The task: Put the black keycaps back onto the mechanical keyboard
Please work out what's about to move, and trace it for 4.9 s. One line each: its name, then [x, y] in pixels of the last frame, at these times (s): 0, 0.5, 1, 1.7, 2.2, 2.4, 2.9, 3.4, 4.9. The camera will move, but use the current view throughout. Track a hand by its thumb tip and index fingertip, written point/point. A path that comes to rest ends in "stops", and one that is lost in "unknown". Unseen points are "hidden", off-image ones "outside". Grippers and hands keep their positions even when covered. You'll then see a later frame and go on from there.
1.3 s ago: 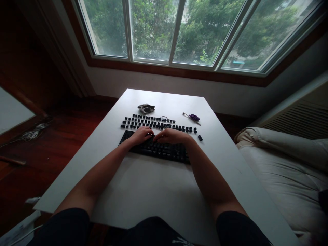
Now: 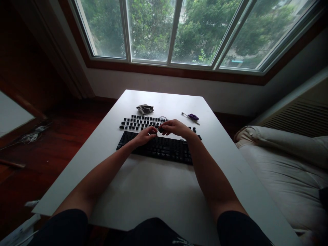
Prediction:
black keycap: [156, 131] [157, 131] [151, 126] [152, 129] [153, 129] hidden hidden hidden hidden
left hand: [156, 136]/[158, 132] [156, 136]/[159, 132] [150, 127]/[153, 124] [153, 131]/[155, 129] [152, 130]/[154, 128] [152, 130]/[154, 129] [155, 137]/[156, 136] [155, 138]/[155, 138] [157, 136]/[162, 134]
right hand: [160, 128]/[159, 129] [162, 128]/[160, 129] [166, 126]/[164, 127] [167, 125]/[164, 126] [165, 128]/[163, 127] [161, 132]/[161, 130] [156, 137]/[156, 136] [155, 138]/[154, 138] [167, 130]/[166, 130]

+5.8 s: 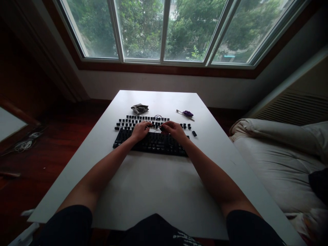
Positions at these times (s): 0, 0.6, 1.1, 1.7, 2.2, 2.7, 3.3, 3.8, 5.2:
left hand: [149, 128]/[152, 125] [150, 129]/[153, 127] [151, 131]/[152, 128] [151, 130]/[153, 129] [152, 130]/[154, 129] [152, 130]/[154, 129] [152, 131]/[153, 128] [152, 128]/[152, 125] [151, 136]/[152, 135]
right hand: [163, 126]/[162, 126] [167, 122]/[166, 123] [167, 122]/[167, 123] [167, 122]/[166, 123] [167, 123]/[166, 123] [164, 127]/[163, 125] [163, 128]/[163, 127] [164, 127]/[164, 124] [153, 138]/[152, 138]

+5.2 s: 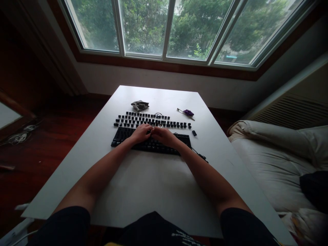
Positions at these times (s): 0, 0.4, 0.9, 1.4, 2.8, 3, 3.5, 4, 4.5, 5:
keycap puller: hidden hidden [161, 130] [161, 128] [170, 125] [169, 125] [168, 125] [161, 127] [161, 131] [160, 134]
black keycap: hidden hidden [159, 134] [158, 130] [156, 125] [155, 126] hidden hidden hidden hidden
left hand: [151, 134]/[153, 133] [153, 134]/[154, 132] [152, 133]/[155, 132] [156, 134]/[159, 133] [155, 128]/[157, 126] [155, 128]/[156, 126] [154, 128]/[156, 126] [155, 128]/[157, 126] [156, 130]/[157, 129] [156, 133]/[157, 133]
right hand: [153, 137]/[152, 136] [154, 139]/[151, 139] [162, 132]/[160, 131] [161, 130]/[159, 129] [169, 125]/[167, 125] [168, 126]/[166, 125] [168, 128]/[167, 124] [163, 132]/[160, 130] [161, 137]/[157, 137] [161, 139]/[158, 139]

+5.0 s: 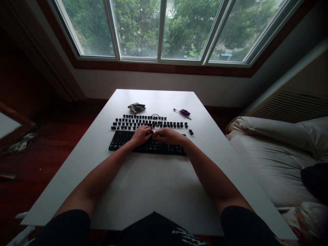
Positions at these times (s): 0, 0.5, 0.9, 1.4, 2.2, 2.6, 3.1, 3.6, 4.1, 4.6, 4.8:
keycap puller: [155, 135] [161, 129] [161, 129] [163, 129] [165, 127] [166, 128] [165, 128] [165, 127] [166, 124] [161, 128] [159, 130]
black keycap: hidden [159, 133] [158, 133] [156, 133] [155, 127] stops
left hand: [152, 135]/[154, 134] [152, 136]/[156, 135] [156, 138]/[159, 135] [157, 136]/[159, 134] [155, 129]/[156, 127] [155, 129]/[156, 127] [156, 129]/[156, 128] [155, 128]/[156, 127] [153, 138]/[154, 135] [154, 147]/[155, 138] [154, 148]/[154, 138]
right hand: [156, 140]/[154, 140] [161, 131]/[160, 131] [160, 130]/[159, 130] [162, 130]/[161, 131] [164, 128]/[163, 129] [164, 128]/[163, 128] [164, 128]/[163, 129] [164, 128]/[163, 129] [165, 126]/[164, 124] [161, 129]/[160, 126] [159, 131]/[159, 128]

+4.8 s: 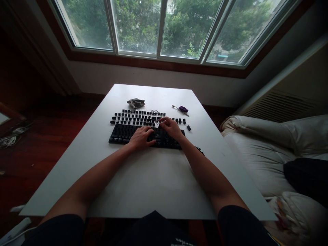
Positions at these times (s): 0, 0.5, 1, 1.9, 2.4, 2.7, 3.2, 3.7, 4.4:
keycap puller: [160, 124] [157, 127] [160, 126] [162, 129] [158, 133] [157, 134] [161, 131] [164, 129] [165, 127]
left hand: [155, 141]/[155, 132] [154, 141]/[154, 134] [154, 142]/[154, 135] [154, 143]/[155, 138] [155, 142]/[156, 137] [155, 142]/[156, 137] [155, 142]/[156, 136] [156, 138]/[156, 134] [155, 133]/[155, 133]
right hand: [160, 125]/[159, 122] [157, 126]/[155, 123] [163, 124]/[160, 123] [159, 125]/[160, 129] [157, 133]/[157, 135] [156, 135]/[156, 137] [162, 128]/[160, 132] [166, 124]/[163, 127] [166, 123]/[163, 127]

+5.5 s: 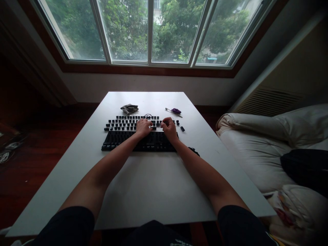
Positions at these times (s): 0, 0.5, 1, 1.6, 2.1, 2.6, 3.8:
keycap puller: [162, 124] [161, 122] [160, 123] [167, 132] [167, 133] [165, 134] [169, 133]
left hand: [152, 128]/[152, 126] [151, 135]/[152, 133] [154, 148]/[156, 139] [157, 150]/[161, 146] stops
right hand: [163, 123]/[163, 122] [160, 123]/[160, 117] [162, 122]/[160, 118] [167, 130]/[167, 132] [165, 131]/[166, 133] [164, 133]/[165, 134] [167, 135]/[167, 136]

